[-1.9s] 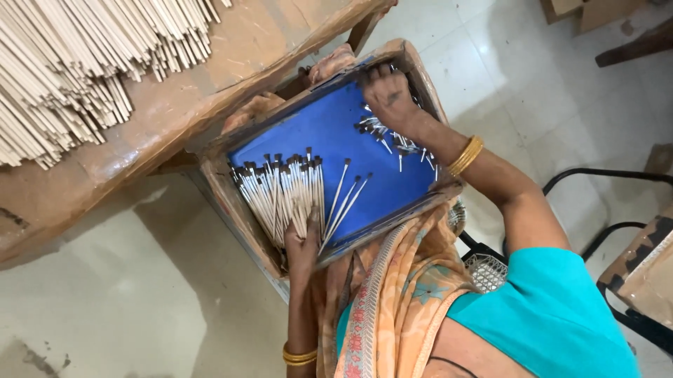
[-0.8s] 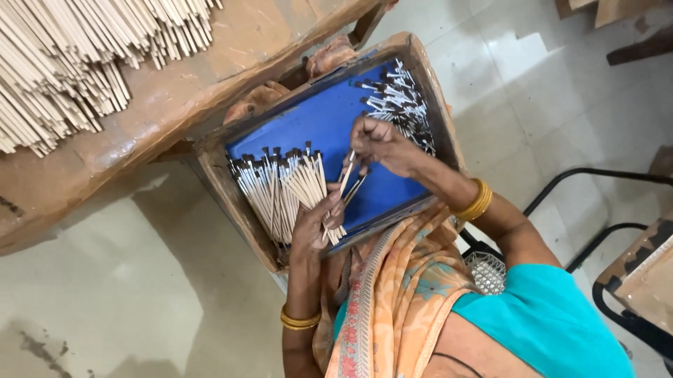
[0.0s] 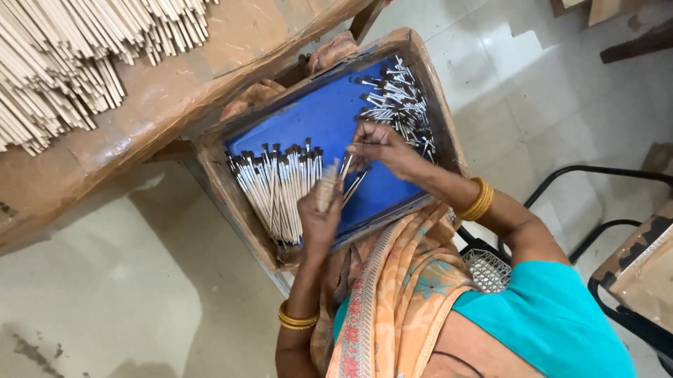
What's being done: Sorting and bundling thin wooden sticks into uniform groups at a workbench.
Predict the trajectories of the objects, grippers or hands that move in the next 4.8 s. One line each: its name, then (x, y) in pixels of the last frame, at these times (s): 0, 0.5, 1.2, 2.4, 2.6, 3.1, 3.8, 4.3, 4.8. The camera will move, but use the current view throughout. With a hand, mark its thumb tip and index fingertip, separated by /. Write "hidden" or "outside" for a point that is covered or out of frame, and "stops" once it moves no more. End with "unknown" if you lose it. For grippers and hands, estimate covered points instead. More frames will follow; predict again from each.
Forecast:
bundle of bare wooden sticks: (326, 191) (301, 203) (318, 198) (313, 189) (312, 193) (314, 196) (289, 189) (301, 183) (301, 188)
left hand: (340, 191)/(341, 184) (313, 204)/(298, 191) (336, 189)/(339, 180) (328, 193)/(330, 188) (331, 188)/(329, 174) (339, 192)/(337, 189) (304, 183)/(312, 180) (316, 182)/(321, 179) (316, 183)/(318, 175)
right hand: (352, 152)/(355, 153) (375, 96)/(368, 78) (357, 141)/(358, 140) (378, 99)/(375, 94) (361, 129)/(360, 130) (350, 148)/(353, 150) (363, 168)/(355, 132) (386, 164)/(378, 140) (381, 129)/(373, 117)

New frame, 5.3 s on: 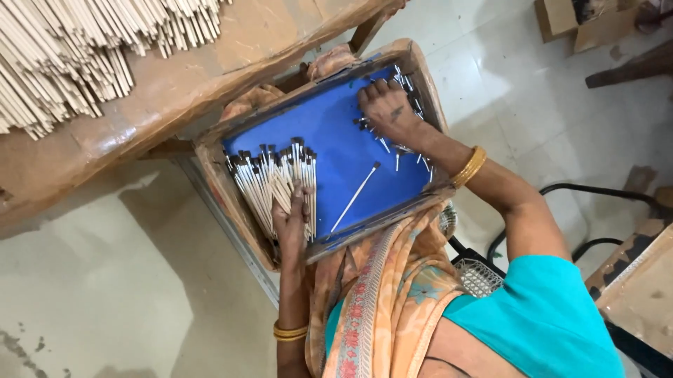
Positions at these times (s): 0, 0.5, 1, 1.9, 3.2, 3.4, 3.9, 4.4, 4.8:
bundle of bare wooden sticks: (284, 197) (311, 206) (324, 206) (314, 206) (319, 204) (325, 202) (303, 206) (318, 206) (332, 199)
left hand: (298, 191)/(303, 188) (327, 197)/(334, 186) (318, 210)/(317, 197) (337, 200)/(340, 187) (336, 198)/(342, 186) (342, 204)/(345, 196) (315, 205)/(315, 195) (334, 196)/(340, 183) (332, 204)/(336, 193)
right hand: (377, 111)/(372, 99) (353, 138)/(351, 141) (350, 146)/(350, 148) (356, 149)/(355, 151) (363, 141)/(361, 144) (357, 155)/(361, 156) (375, 115)/(367, 93) (356, 144)/(354, 144) (348, 157)/(352, 157)

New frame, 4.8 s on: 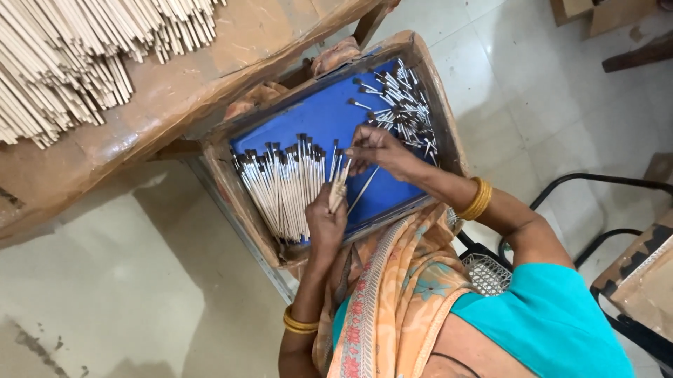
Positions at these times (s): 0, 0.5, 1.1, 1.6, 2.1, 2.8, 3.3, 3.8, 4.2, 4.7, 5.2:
bundle of bare wooden sticks: (336, 193) (299, 209) (319, 202) (306, 206) (310, 202) (325, 202) (295, 203) (308, 205) (307, 205) (297, 208) (291, 207)
left hand: (336, 199)/(341, 188) (314, 205)/(316, 194) (341, 192)/(342, 182) (315, 204)/(317, 193) (325, 196)/(328, 180) (319, 205)/(318, 191) (307, 199)/(302, 188) (329, 199)/(332, 188) (309, 211)/(302, 196) (306, 209)/(311, 202) (304, 207)/(302, 200)
right hand: (349, 151)/(354, 150) (380, 96)/(372, 86) (353, 147)/(355, 145) (356, 123)/(355, 113) (343, 139)/(341, 136) (340, 145)/(345, 146) (345, 113)/(347, 107) (342, 151)/(343, 151) (369, 133)/(360, 122) (385, 117)/(370, 101) (370, 103)/(364, 93)

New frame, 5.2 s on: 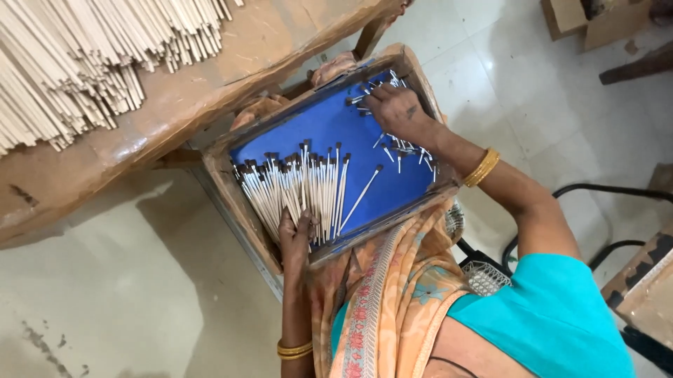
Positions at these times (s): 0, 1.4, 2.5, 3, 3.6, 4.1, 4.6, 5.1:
bundle of bare wooden sticks: (294, 210) (302, 215) (337, 198) (303, 210) (321, 201) (331, 202) (312, 202) (318, 198)
left hand: (307, 210)/(305, 204) (314, 213)/(316, 205) (338, 204)/(339, 195) (313, 214)/(316, 209) (340, 196)/(346, 186) (326, 213)/(325, 198) (330, 201)/(331, 185) (341, 196)/(343, 189)
right hand: (374, 109)/(369, 100) (386, 144)/(379, 134) (352, 163)/(353, 166) (379, 113)/(376, 103) (361, 147)/(361, 149) (361, 139)/(364, 134) (356, 137)/(356, 134) (352, 157)/(354, 160)

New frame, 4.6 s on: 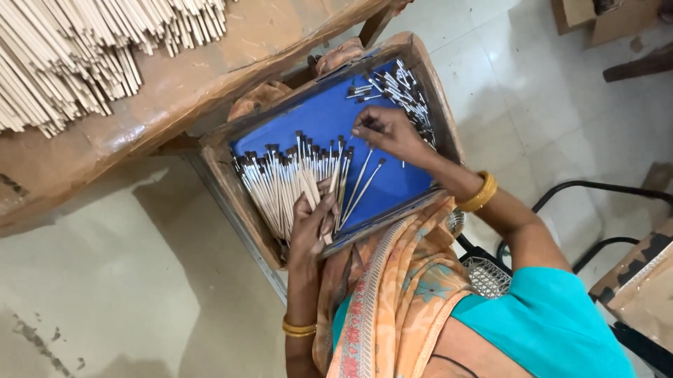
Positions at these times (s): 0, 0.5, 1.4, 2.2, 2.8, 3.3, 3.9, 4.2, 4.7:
bundle of bare wooden sticks: (312, 197) (318, 193) (319, 196) (311, 204) (321, 194) (326, 192) (314, 194) (319, 195) (305, 205)
left hand: (331, 197)/(332, 180) (342, 192)/(344, 184) (335, 196)/(345, 186) (317, 209)/(322, 205) (333, 190)/(343, 178) (329, 198)/(328, 186) (327, 198)/(336, 186) (338, 195)/(345, 186) (313, 212)/(315, 199)
right hand: (359, 131)/(358, 128) (354, 152)/(356, 155) (354, 149)/(352, 149) (362, 112)/(357, 101) (356, 137)/(354, 139) (351, 146)/(346, 146) (350, 143)/(346, 145) (355, 157)/(353, 159) (364, 109)/(360, 92)

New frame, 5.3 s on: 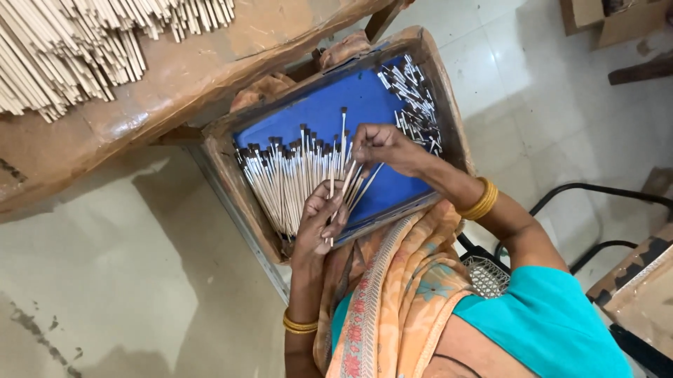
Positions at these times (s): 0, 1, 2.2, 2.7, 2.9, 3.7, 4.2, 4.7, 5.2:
bunch of wooden-handled paintbrushes: (288, 184) (288, 184) (283, 186) (274, 185) (279, 184) (300, 172) (273, 134) outside outside
left hand: (337, 193)/(345, 186) (339, 190)/(340, 175) (284, 188)/(264, 170) (294, 187)/(246, 177) (299, 180)/(234, 176) (315, 177)/(288, 156) (302, 153)/(274, 128) outside outside
right hand: (356, 153)/(355, 153) (377, 133)/(378, 128) (306, 144)/(280, 139) (307, 146)/(285, 141) (333, 162)/(326, 143) (303, 198)/(296, 154) (284, 171)/(279, 119) outside outside

